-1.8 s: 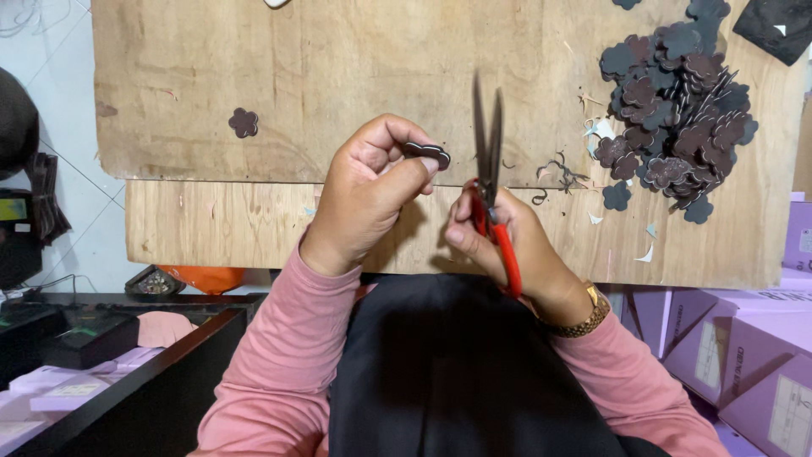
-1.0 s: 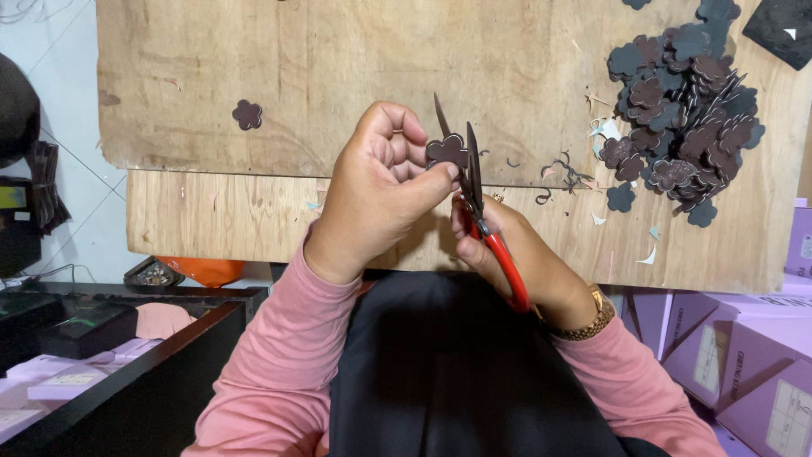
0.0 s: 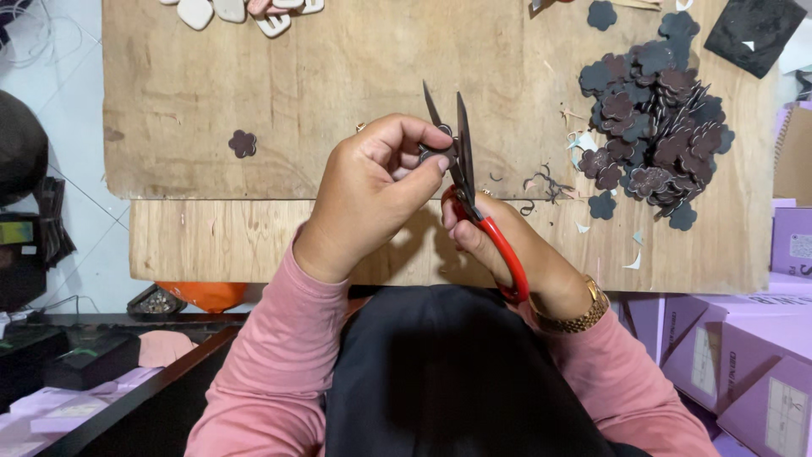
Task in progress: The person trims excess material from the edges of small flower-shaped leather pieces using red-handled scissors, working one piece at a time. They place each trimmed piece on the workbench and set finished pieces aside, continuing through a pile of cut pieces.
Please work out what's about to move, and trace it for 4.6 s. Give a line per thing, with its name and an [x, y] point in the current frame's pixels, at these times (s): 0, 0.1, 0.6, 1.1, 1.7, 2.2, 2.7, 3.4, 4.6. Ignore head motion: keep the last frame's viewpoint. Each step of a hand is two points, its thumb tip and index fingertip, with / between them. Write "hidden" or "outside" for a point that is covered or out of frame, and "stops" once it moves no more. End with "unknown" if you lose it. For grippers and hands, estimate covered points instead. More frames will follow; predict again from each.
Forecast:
red-handled scissors: [467, 203] [466, 202] [466, 205] [467, 209] [467, 185] [467, 176] [471, 191] [477, 200] [473, 201]
brown leather flower piece: [438, 151] [439, 151] [437, 155] [437, 157] [435, 135] [437, 118] [438, 112] [449, 134] [442, 139]
left hand: [443, 163]/[445, 145] [444, 165]/[444, 147] [444, 167]/[441, 150] [445, 172]/[442, 150] [443, 149]/[441, 129] [444, 132]/[436, 101] [436, 133]/[440, 139] [441, 150]/[428, 168] [436, 150]/[424, 168]
right hand: [455, 228]/[449, 230] [455, 229]/[451, 227] [456, 230]/[451, 232] [471, 236]/[452, 242] [457, 210]/[457, 214] [466, 196]/[456, 211] [468, 213]/[447, 220] [478, 235]/[471, 234] [479, 238]/[472, 241]

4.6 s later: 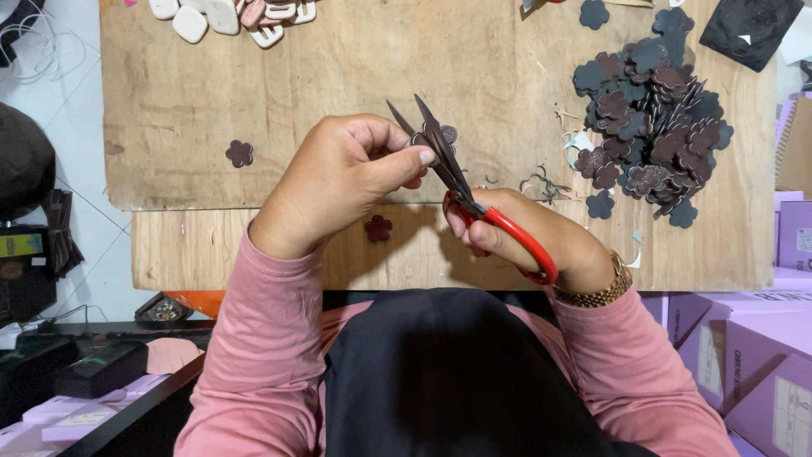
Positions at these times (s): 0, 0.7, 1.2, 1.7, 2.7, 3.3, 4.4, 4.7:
red-handled scissors: [467, 201] [465, 197] [461, 193] [458, 193] [515, 160] [512, 125] [541, 124] [537, 141]
brown leather flower piece: [435, 140] [434, 133] [431, 129] [429, 133] [422, 123] [422, 140] [434, 152] [427, 151]
left hand: [429, 151]/[418, 169] [424, 147]/[410, 161] [422, 144]/[410, 159] [423, 146]/[411, 160] [413, 142]/[417, 142] [425, 148]/[434, 142] [428, 157]/[444, 147] [420, 157]/[427, 138]
right hand: [473, 237]/[468, 241] [473, 225]/[473, 238] [463, 220]/[466, 233] [464, 224]/[461, 232] [455, 190]/[469, 182] [450, 160]/[471, 143] [463, 160]/[481, 144] [463, 170]/[479, 152]

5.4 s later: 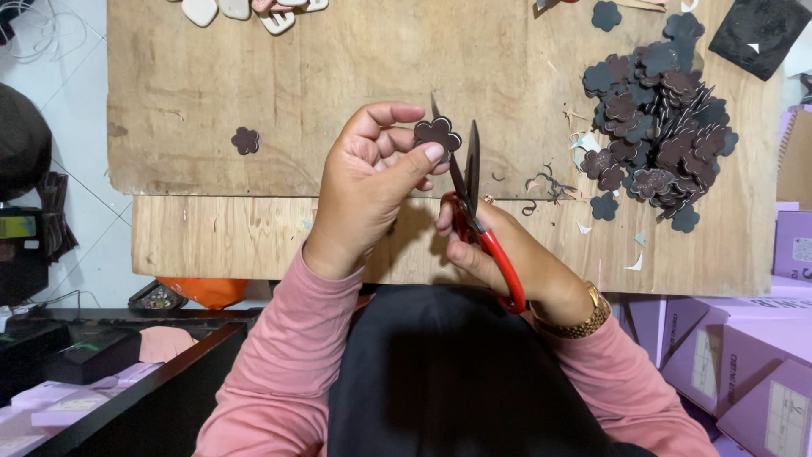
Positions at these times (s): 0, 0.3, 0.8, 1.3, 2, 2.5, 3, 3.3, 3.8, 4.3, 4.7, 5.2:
red-handled scissors: [467, 208] [469, 208] [470, 205] [468, 204] [465, 201] [464, 203] [552, 143] [533, 140] [577, 132] [669, 128] [565, 141] [596, 166]
brown leather flower piece: [436, 138] [443, 146] [447, 149] [442, 150] [438, 148] [436, 143] [446, 154] [444, 157] [444, 152] [449, 151] [464, 173] [480, 163]
left hand: [431, 149]/[421, 114] [438, 157]/[421, 121] [444, 161]/[427, 125] [439, 160]/[420, 127] [437, 160]/[418, 130] [432, 154]/[425, 125] [439, 160]/[432, 146] [443, 163]/[441, 151] [440, 152]/[447, 147] [447, 163]/[446, 133] [464, 188]/[463, 153] [464, 196]/[454, 137]
right hand: [449, 252]/[443, 228] [448, 243]/[446, 223] [452, 234]/[453, 227] [456, 231]/[453, 233] [451, 223]/[454, 233] [464, 244]/[451, 229] [475, 173]/[490, 158] [465, 172]/[488, 158] [489, 168]/[511, 156] [590, 133]/[618, 135] [492, 175]/[510, 160] [507, 168]/[535, 164]

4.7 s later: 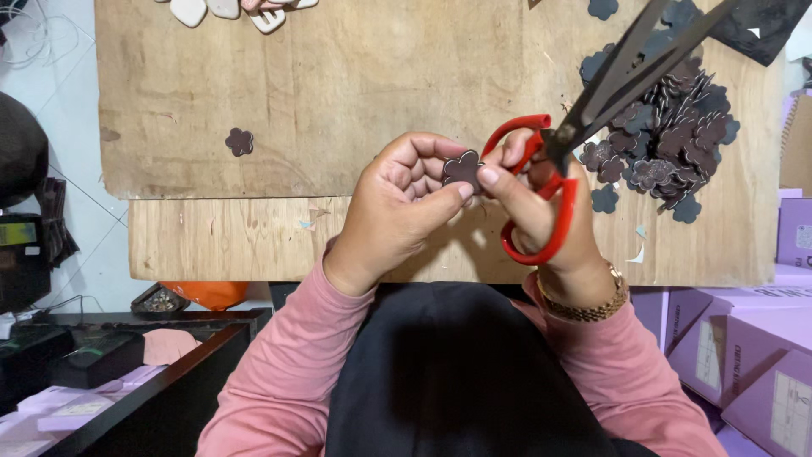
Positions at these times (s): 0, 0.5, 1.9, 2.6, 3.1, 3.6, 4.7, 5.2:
red-handled scissors: [563, 137] [595, 161] [581, 165] [561, 169] [563, 163] [564, 153] [568, 166] [566, 164]
brown leather flower piece: [463, 171] [478, 161] [479, 177] [466, 184] [447, 162] [352, 126] [237, 144] [237, 144]
brown leather flower piece: hidden hidden hidden [381, 164] [381, 164] [381, 164] [384, 166] [413, 170]
left hand: [463, 187]/[462, 152] [463, 195]/[452, 136] [465, 202]/[461, 156] [456, 185]/[462, 170] [434, 172]/[446, 147] [349, 142]/[349, 120] [394, 176]/[385, 160] [412, 154]/[415, 155]
right hand: [491, 173]/[509, 158] [506, 166]/[534, 160] [508, 173]/[534, 163] [493, 183]/[518, 173] [502, 182]/[518, 174] [512, 175]/[523, 169] [518, 181]/[527, 177] [520, 177]/[525, 177]

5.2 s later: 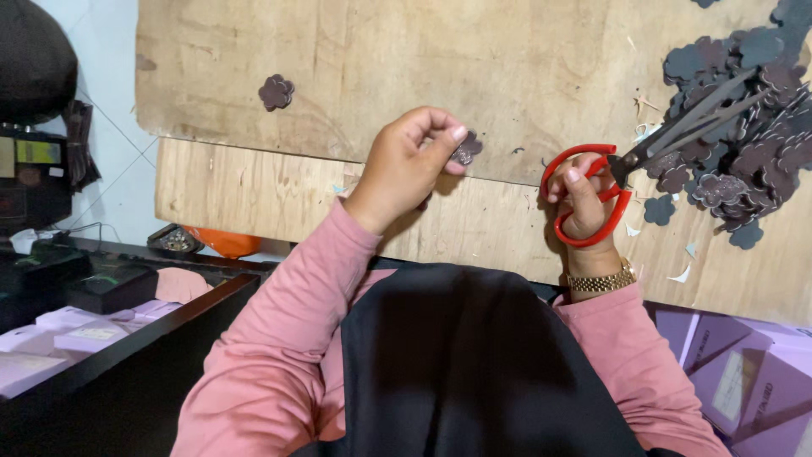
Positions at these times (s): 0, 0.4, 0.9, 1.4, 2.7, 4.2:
red-handled scissors: [625, 164] [622, 164] [638, 161] [653, 163] [647, 165] [787, 60]
brown leather flower piece: [464, 147] [507, 157] [510, 173] [414, 131] [386, 123] [577, 112]
left hand: [463, 129]/[465, 131] [478, 151]/[500, 131] [501, 185]/[513, 146] [423, 139]/[424, 111] [384, 130]/[362, 115] [530, 116]/[532, 67]
right hand: [570, 171]/[576, 172] [569, 171]/[576, 171] [580, 168]/[586, 170] [594, 167]/[598, 178] [586, 170]/[591, 176] [635, 108]/[650, 100]

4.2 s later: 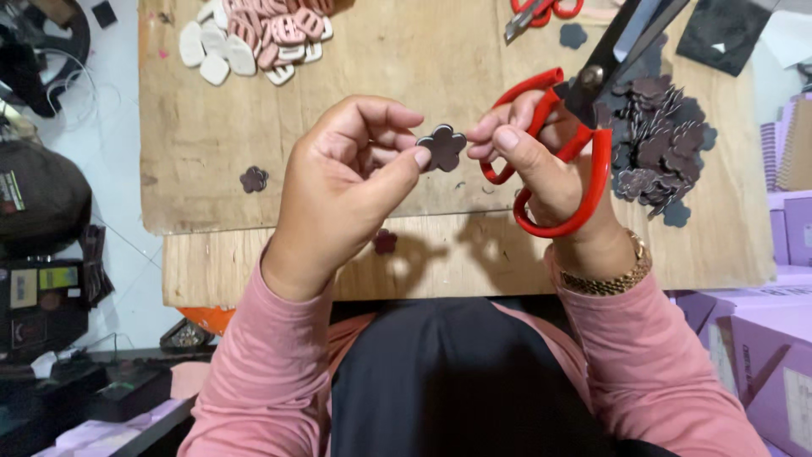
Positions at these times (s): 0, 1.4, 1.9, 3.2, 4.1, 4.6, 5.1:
red-handled scissors: [587, 84] [458, 224] [454, 229] [453, 225] [449, 236] stops
brown leather flower piece: [441, 147] [419, 172] [424, 175] [425, 177] [417, 185] [419, 194] [418, 194]
left hand: [422, 156]/[414, 124] [408, 179]/[409, 179] [417, 189]/[415, 189] [419, 188]/[414, 190] [414, 199]/[419, 200] [412, 210]/[406, 223] [410, 209]/[400, 224]
right hand: [506, 135]/[515, 127] [438, 266]/[432, 242] [440, 267]/[437, 246] [443, 258]/[445, 249] [450, 273]/[441, 266] [454, 277]/[449, 279] [455, 272]/[453, 279]

